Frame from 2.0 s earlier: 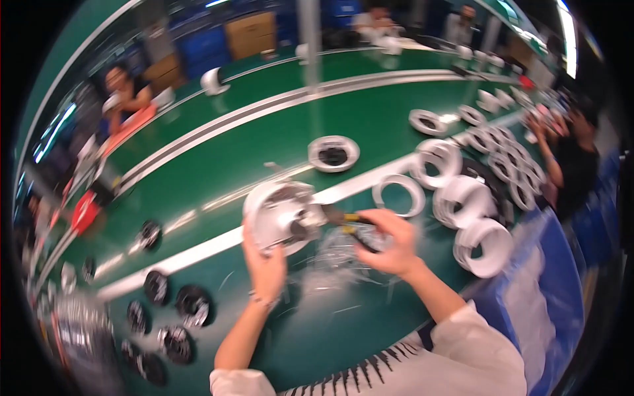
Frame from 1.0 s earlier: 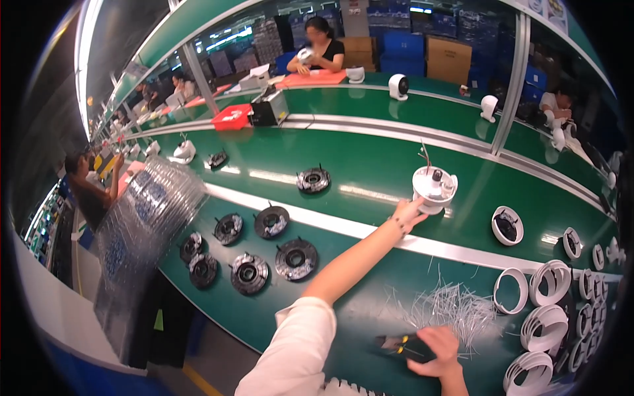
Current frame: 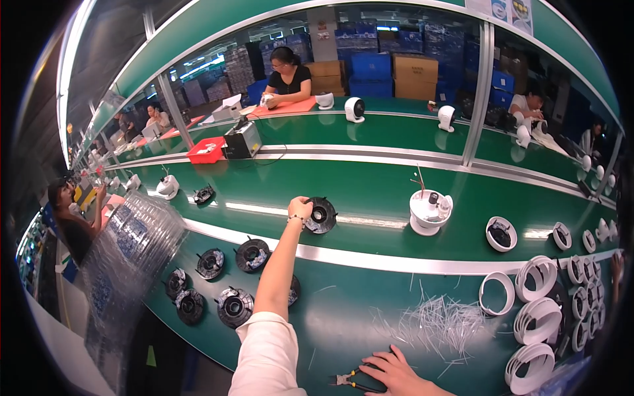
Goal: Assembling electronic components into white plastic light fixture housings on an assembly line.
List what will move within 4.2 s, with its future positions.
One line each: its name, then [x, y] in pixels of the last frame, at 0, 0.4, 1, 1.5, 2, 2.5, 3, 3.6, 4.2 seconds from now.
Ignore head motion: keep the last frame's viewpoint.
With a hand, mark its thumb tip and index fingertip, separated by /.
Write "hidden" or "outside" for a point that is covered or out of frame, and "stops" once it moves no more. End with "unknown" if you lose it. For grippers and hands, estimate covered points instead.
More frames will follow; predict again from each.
black disc with circuit board: [319, 215] [397, 222] [370, 248] [377, 254] [376, 256] [388, 259] [352, 252] [344, 244] [346, 245]
white plastic ring: [496, 293] [496, 293] [496, 293] [500, 291] [510, 288] [371, 374] [344, 366] [325, 377] [342, 370]
left hand: [312, 202]/[307, 200] [336, 222]/[343, 212] [346, 242]/[355, 232] [351, 251]/[359, 239] [355, 251]/[363, 238] [341, 249]/[351, 236] [340, 249]/[348, 235] [336, 240]/[343, 227] [339, 245]/[339, 227]
right hand: [373, 392]/[366, 367] [407, 353]/[412, 342] [483, 301]/[483, 300] [486, 308]/[488, 304] [500, 314]/[509, 308] [381, 394]/[394, 374] [364, 361]/[366, 353] [362, 390]/[364, 385] outside/[328, 358]

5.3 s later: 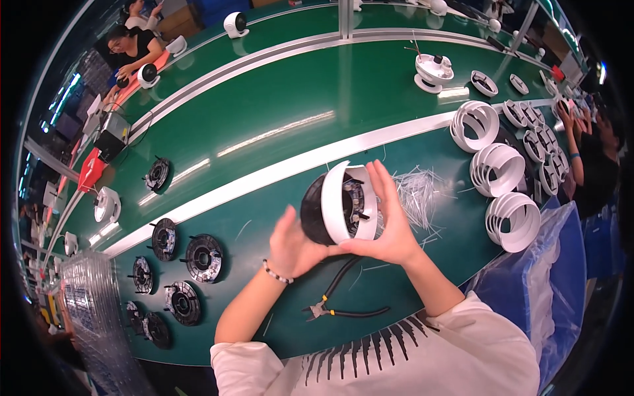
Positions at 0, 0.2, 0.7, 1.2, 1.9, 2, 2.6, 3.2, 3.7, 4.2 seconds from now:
black disc with circuit board: [332, 208] [330, 213] [319, 218] [322, 236] [375, 146] [350, 127] [353, 95] stops
white plastic ring: [350, 203] [342, 209] [329, 213] [321, 234] [372, 144] [350, 127] [354, 97] stops
black disc with circuit board: [157, 174] [157, 174] [157, 174] [157, 174] [157, 174] [157, 174] [157, 174] [157, 174] [235, 131] [292, 158]
white plastic ring: hidden hidden hidden hidden [519, 222] [519, 222] [519, 222] [517, 220] [507, 230] [333, 283]
left hand: [288, 203]/[340, 191] [283, 193]/[331, 190] [281, 195]/[320, 186] [270, 197]/[335, 194] [301, 137]/[326, 134] [297, 120]/[320, 120] [320, 96]/[308, 96] [218, 131]/[201, 130] [224, 130]/[222, 125] [281, 166]/[276, 135]
right hand: [342, 246]/[378, 163] [335, 252]/[367, 166] [323, 258]/[353, 166] [328, 273]/[334, 185] [425, 218]/[459, 182] [490, 214]/[511, 200] [522, 200]/[516, 216] [520, 199]/[525, 218] [481, 271]/[497, 254] [378, 292]/[363, 270]

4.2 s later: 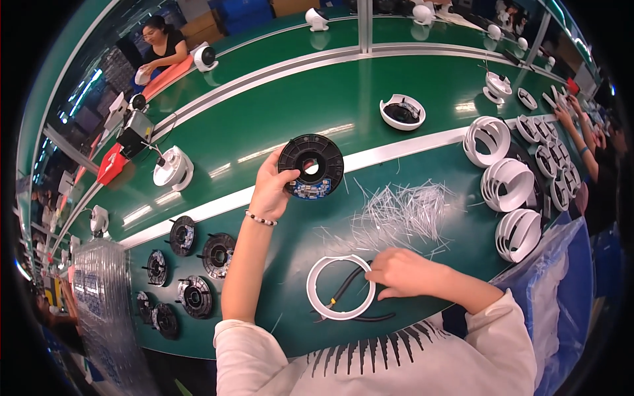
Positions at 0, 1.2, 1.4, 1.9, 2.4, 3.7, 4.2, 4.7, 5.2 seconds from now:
black disc with circuit board: [310, 167] [371, 198] [363, 216] [363, 218] [362, 219] [367, 224] [374, 218] [344, 128] [424, 175]
white plastic ring: [341, 287] [382, 200] [364, 222] [365, 224] [372, 222] [364, 227] [373, 221] [345, 130] [423, 176]
left hand: [299, 174]/[296, 145] [342, 231]/[367, 184] [300, 184]/[360, 192] [332, 202]/[360, 190] [331, 191]/[364, 200] [326, 211]/[357, 199] [340, 193]/[361, 203] [318, 124]/[334, 124] [393, 173]/[389, 147]
right hand: [384, 299]/[371, 278] [368, 246]/[411, 172] [363, 264]/[379, 183] [353, 264]/[385, 186] [367, 267]/[391, 184] [349, 264]/[380, 195] [385, 243]/[384, 224] [365, 329]/[343, 297] [454, 153]/[437, 170]

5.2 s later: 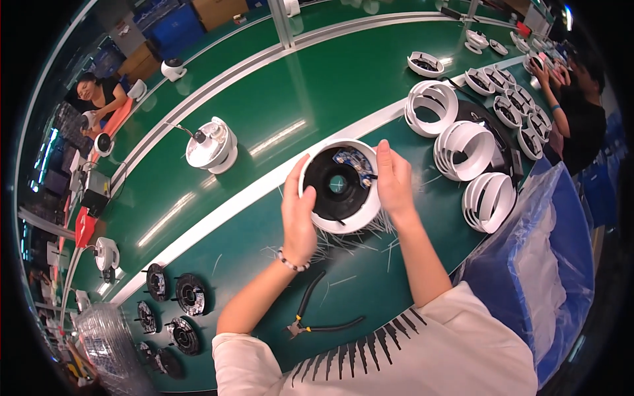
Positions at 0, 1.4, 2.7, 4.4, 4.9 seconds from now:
black and yellow cutting pliers: [305, 323] [305, 323] [375, 197] [420, 239] [353, 321]
black disc with circuit board: [339, 184] [232, 182] [257, 138] stops
white plastic ring: [340, 185] [233, 183] [258, 138] stops
white fixture housing with wires: [211, 146] [211, 146] [318, 173] [187, 160] [204, 159]
left hand: [312, 186]/[307, 155] [211, 181]/[226, 174] [302, 198]/[295, 162] [183, 183]/[152, 169] [202, 163]/[211, 159]
right hand: [382, 140]/[372, 161] [346, 332]/[305, 302] [394, 220]/[362, 221] [453, 258]/[402, 258] [375, 336]/[353, 310]

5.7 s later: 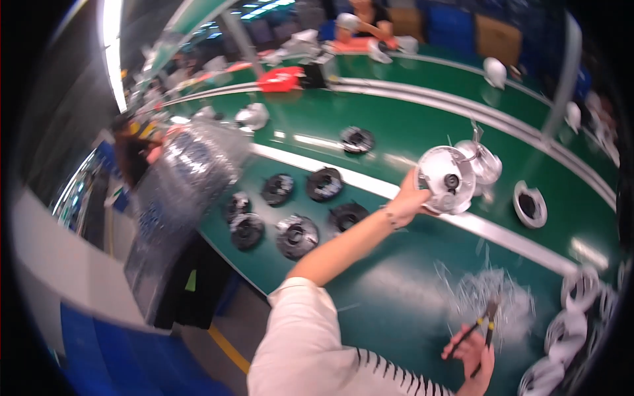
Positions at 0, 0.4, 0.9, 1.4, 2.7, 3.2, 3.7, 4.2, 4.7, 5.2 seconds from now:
black and yellow cutting pliers: [485, 324] [479, 301] [477, 300] [478, 302] [411, 334] stops
white fixture housing with wires: [445, 180] [472, 263] [471, 270] [470, 273] [502, 173] stops
black disc with circuit board: [357, 141] [357, 141] [357, 141] [357, 141] [357, 141] [400, 157] [439, 178] [453, 188] [462, 198] [468, 220]
white plastic ring: hidden [545, 371] [545, 371] [545, 371] [545, 371] [545, 371] [545, 371] [542, 365] [568, 353] [432, 332]
left hand: [429, 195]/[428, 166] [428, 267]/[448, 232] [427, 276]/[451, 238] [428, 278]/[456, 240] [446, 149]/[439, 153] [391, 151]/[400, 133] [418, 162]/[423, 151] [428, 175]/[430, 166] [434, 194]/[438, 176] [441, 220]/[449, 202]
right hand: [485, 347]/[463, 326] [488, 319]/[460, 310] [489, 317]/[457, 312] [491, 317]/[459, 315] [418, 353]/[438, 327] [543, 357]/[557, 346] [553, 366]/[560, 361] [558, 370]/[562, 370] unknown

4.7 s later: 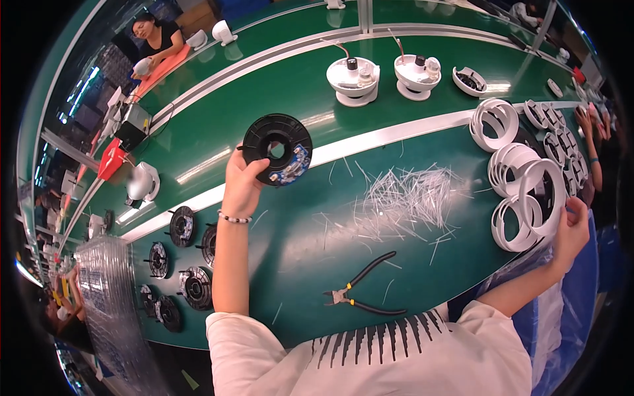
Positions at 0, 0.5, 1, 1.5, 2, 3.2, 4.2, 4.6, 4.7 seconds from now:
black disc with circuit board: [276, 149] [295, 170] [307, 178] [361, 213] [349, 221] [355, 197] [297, 113] [283, 109] [283, 109]
white plastic ring: [542, 197] [368, 281] [362, 277] [377, 210] [358, 219] [360, 196] [298, 114] [284, 111] [284, 111]
left hand: [266, 159]/[262, 138] [290, 177]/[289, 153] [319, 201]/[300, 169] [346, 228]/[368, 200] [315, 194]/[354, 193] [326, 177]/[354, 171] [269, 115]/[283, 112] [220, 126]/[239, 126] [217, 130]/[233, 129]
right hand: [565, 209]/[571, 199] [399, 265]/[400, 260] [372, 307]/[353, 246] [366, 247]/[403, 182] [352, 266]/[391, 180] [354, 242]/[391, 181] [377, 322]/[351, 281] [394, 312]/[366, 280] [396, 309]/[368, 284]

